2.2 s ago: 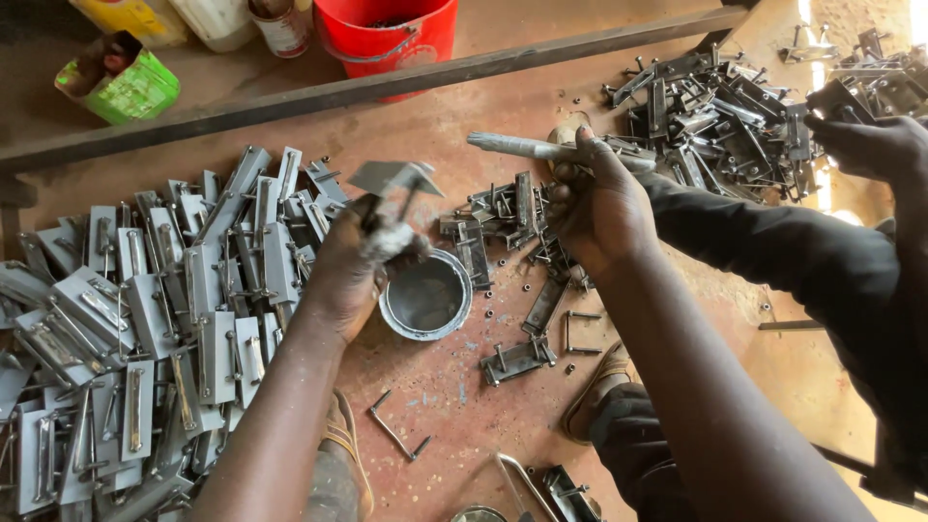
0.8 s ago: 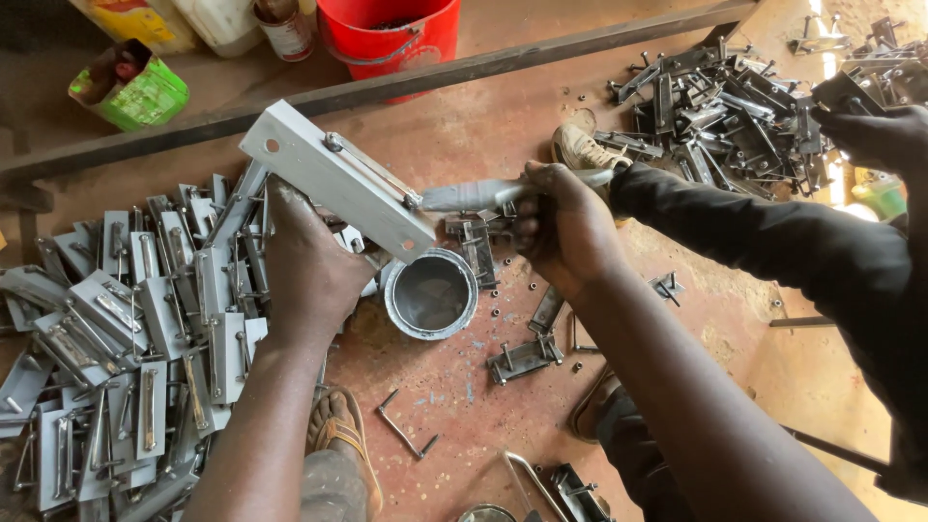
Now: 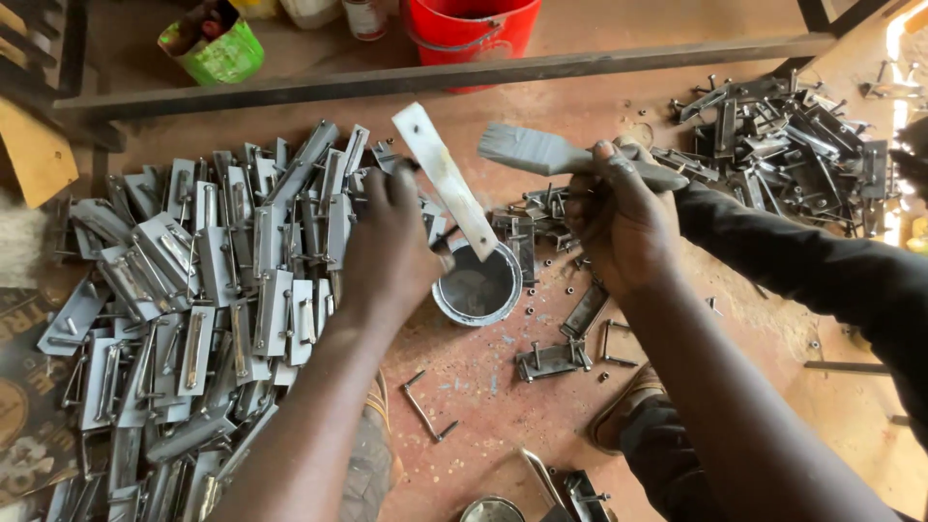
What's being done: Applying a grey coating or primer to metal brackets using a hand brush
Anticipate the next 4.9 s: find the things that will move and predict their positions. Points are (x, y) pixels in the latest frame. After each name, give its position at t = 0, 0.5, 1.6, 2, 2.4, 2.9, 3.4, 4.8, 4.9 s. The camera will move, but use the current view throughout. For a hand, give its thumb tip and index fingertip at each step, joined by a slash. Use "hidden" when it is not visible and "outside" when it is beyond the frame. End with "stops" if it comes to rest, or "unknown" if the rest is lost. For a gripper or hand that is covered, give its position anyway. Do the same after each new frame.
grey-coated paintbrush: (577, 160) (541, 226) hidden hidden hidden hidden (645, 269) (594, 271) (595, 271)
grey angle bracket with bolts: (444, 180) (467, 221) (404, 139) (432, 147) (464, 174) (461, 149) (463, 167) (513, 222) (515, 219)
square steel U-bolt: (422, 412) (422, 412) hidden hidden hidden hidden (597, 210) (553, 220) (557, 217)
left hand: (443, 258)/(402, 179) (442, 291)/(433, 210) (426, 210)/(331, 151) (442, 213)/(360, 157) (473, 227)/(403, 184) (451, 218)/(395, 169) (464, 242)/(418, 177) (480, 273)/(480, 202) (477, 271)/(482, 202)
right hand: (595, 146)/(608, 165) (548, 202)/(557, 209) (408, 365)/(421, 359) (425, 338)/(431, 323) (446, 335)/(441, 318) (488, 346)/(465, 337) (603, 248)/(605, 244) (554, 236)/(555, 235) (551, 233)/(554, 232)

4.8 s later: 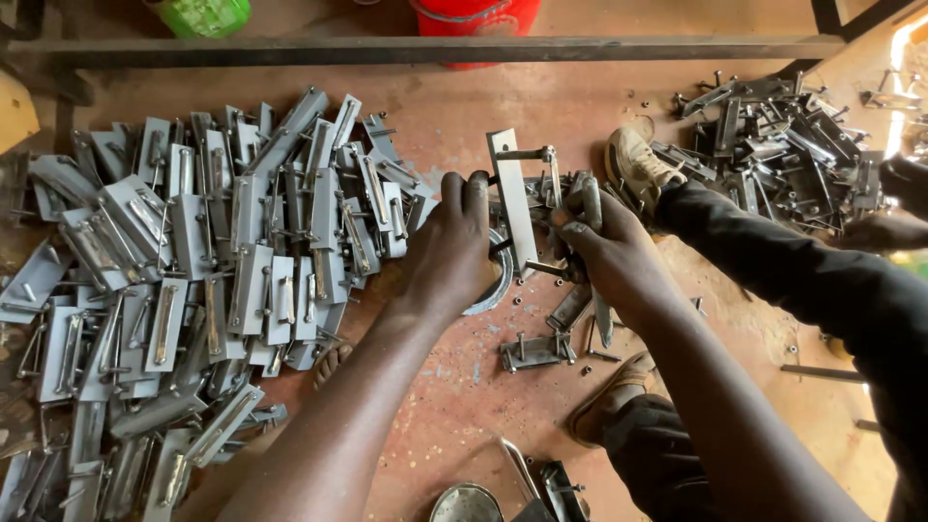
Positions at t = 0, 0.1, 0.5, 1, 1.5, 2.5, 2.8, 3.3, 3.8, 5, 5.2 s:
grey-coated paintbrush: (596, 258) (597, 258) (588, 248) (587, 260) (574, 265) hidden hidden hidden hidden hidden hidden
grey angle bracket with bolts: (512, 203) (514, 200) (524, 208) (533, 217) (530, 238) (353, 324) (194, 512) outside hidden hidden hidden
square steel U-bolt: (555, 203) (559, 200) (544, 216) (534, 218) (536, 238) (354, 319) (193, 508) (198, 521) hidden hidden hidden
left hand: (477, 253)/(482, 179) (474, 251)/(484, 179) (486, 267)/(497, 185) (506, 268)/(513, 191) (488, 259)/(496, 230) (286, 366)/(282, 372) outside outside (190, 389)/(149, 351) (532, 271)/(515, 252) (530, 258)/(510, 233)
right hand: (557, 219)/(558, 218) (554, 216)/(557, 215) (542, 225)/(550, 215) (513, 237)/(544, 224) (525, 252)/(542, 255) (322, 352)/(333, 327) (343, 352)/(342, 321) (412, 348)/(423, 331) (465, 339)/(467, 328) (536, 334)/(539, 332) (568, 309)/(592, 315)

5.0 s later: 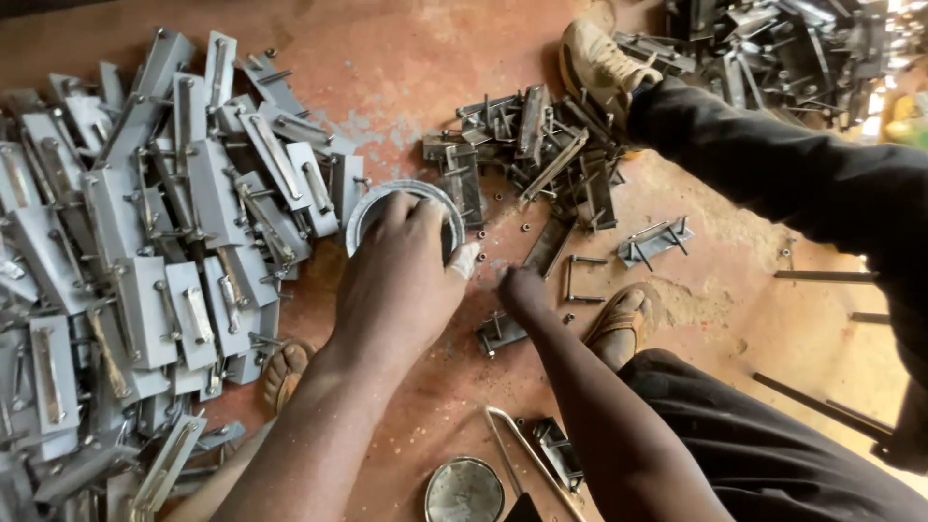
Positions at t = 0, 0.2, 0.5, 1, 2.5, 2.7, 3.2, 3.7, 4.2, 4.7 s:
grey-coated paintbrush: hidden hidden hidden (513, 249) (474, 262) (512, 225) (501, 289) (495, 261) (455, 273) (413, 228)
steel angle bracket with holes: (548, 244) (548, 244) (539, 249) (515, 156) (337, 157) (356, 189) (403, 230) (467, 180) (415, 169) (241, 186)
square steel U-bolt: hidden hidden hidden hidden (443, 128) (472, 154) (458, 313) stops
left hand: (470, 254)/(446, 229) (465, 237)/(433, 205) (477, 251)/(449, 222) (466, 219)/(440, 193) (315, 173)/(327, 180) (319, 176)/(334, 177) (392, 245)/(404, 240) (445, 233)/(435, 205) (370, 182)/(358, 178) (171, 181)/(209, 178)
right hand: (511, 288)/(515, 286) (542, 256)/(570, 258) (533, 268)/(547, 267) (493, 199)/(499, 193) (462, 187)/(457, 180) (471, 172)/(480, 172) (476, 238)/(477, 237) (517, 170)/(487, 176) (461, 165)/(450, 171) (424, 240)/(421, 221)

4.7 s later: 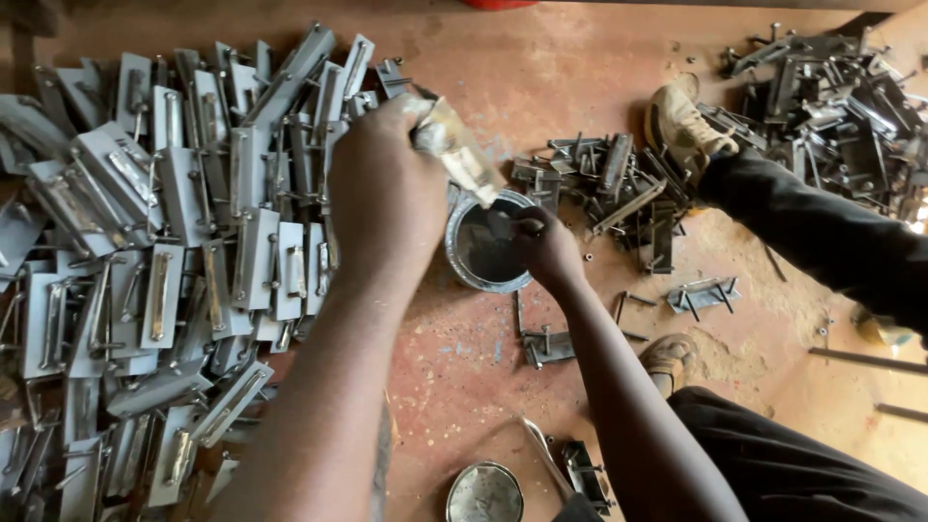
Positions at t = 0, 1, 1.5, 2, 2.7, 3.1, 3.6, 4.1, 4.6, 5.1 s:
grey-coated paintbrush: (510, 228) (608, 213) (673, 147) (647, 119) (673, 154) (649, 116) (710, 131) (708, 131) (614, 139) (614, 137)
steel angle bracket with holes: (457, 149) (498, 146) (568, 171) (567, 169) (545, 126) (585, 168) (560, 118) (523, 120) (539, 169) (531, 152)
left hand: (419, 133)/(445, 137) (454, 131)/(462, 121) (520, 163)/(524, 157) (516, 165)/(521, 150) (485, 119)/(491, 106) (531, 163)/(540, 154) (490, 125)/(496, 112) (451, 112)/(454, 112) (505, 148)/(498, 152) (483, 134)/(472, 132)
right hand: (519, 240)/(517, 223) (666, 192)/(641, 199) (714, 142)/(701, 139) (689, 113)/(684, 121) (681, 136)/(691, 146) (688, 99)/(680, 114) (735, 117)/(738, 127) (736, 115)/(736, 127) (636, 121)/(633, 127) (635, 121)/(633, 118)

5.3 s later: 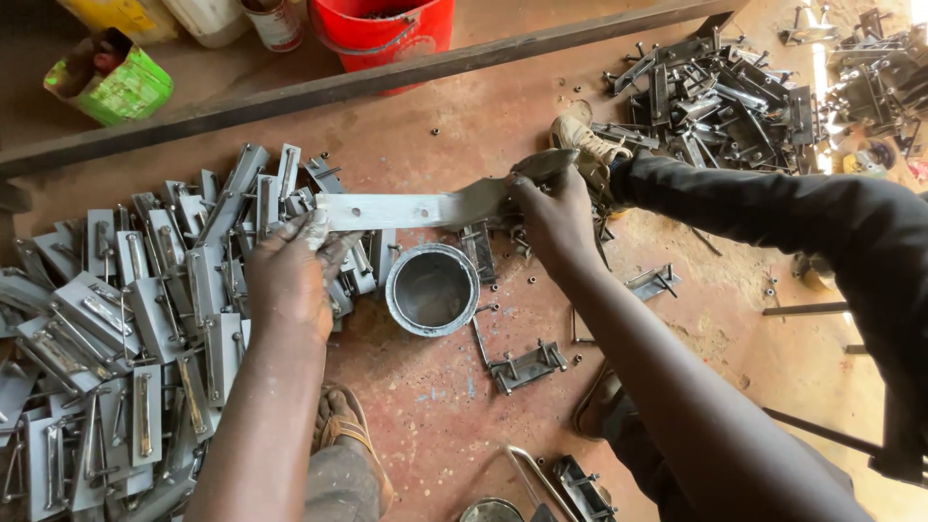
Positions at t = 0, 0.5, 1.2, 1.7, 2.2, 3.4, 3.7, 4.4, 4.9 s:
grey-coated paintbrush: (508, 187) (465, 181) (461, 180) (529, 153) (532, 187) (533, 150) (513, 167) (481, 191) (434, 209)
steel angle bracket with holes: (389, 212) (427, 225) (418, 208) (404, 214) (437, 220) (381, 243) (357, 243) (379, 223) (414, 245)
left hand: (329, 209)/(323, 205) (370, 228)/(373, 225) (367, 203)/(369, 203) (355, 222)/(357, 211) (373, 231)/(381, 219) (342, 267)/(361, 253) (317, 251)/(322, 234) (314, 220)/(317, 212) (354, 231)/(365, 227)
right hand: (511, 182)/(519, 173) (469, 174)/(471, 166) (470, 167)/(474, 161) (532, 140)/(538, 139) (539, 177)/(542, 175) (544, 132)/(547, 133) (515, 150)/(518, 150) (482, 187)/(478, 176) (446, 201)/(446, 204)

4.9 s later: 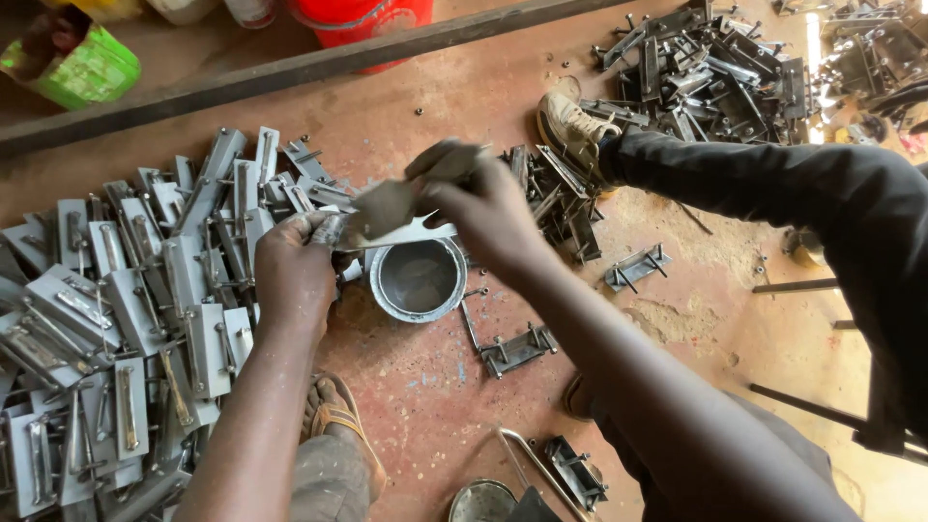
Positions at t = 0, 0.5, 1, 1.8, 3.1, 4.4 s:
grey-coated paintbrush: (410, 194) (487, 142) (448, 162) (441, 202) (508, 171) (450, 165)
steel angle bracket with holes: (394, 232) (371, 211) (415, 220) (423, 239) (365, 206) (401, 209)
left hand: (330, 219)/(343, 215) (294, 202)/(302, 199) (355, 214)/(361, 210) (372, 229)/(379, 222) (285, 184)/(292, 186) (316, 196)/(321, 188)
right hand: (422, 186)/(423, 189) (492, 139)/(486, 125) (450, 154)/(448, 147) (446, 176)/(451, 185) (514, 155)/(511, 157) (458, 155)/(457, 143)

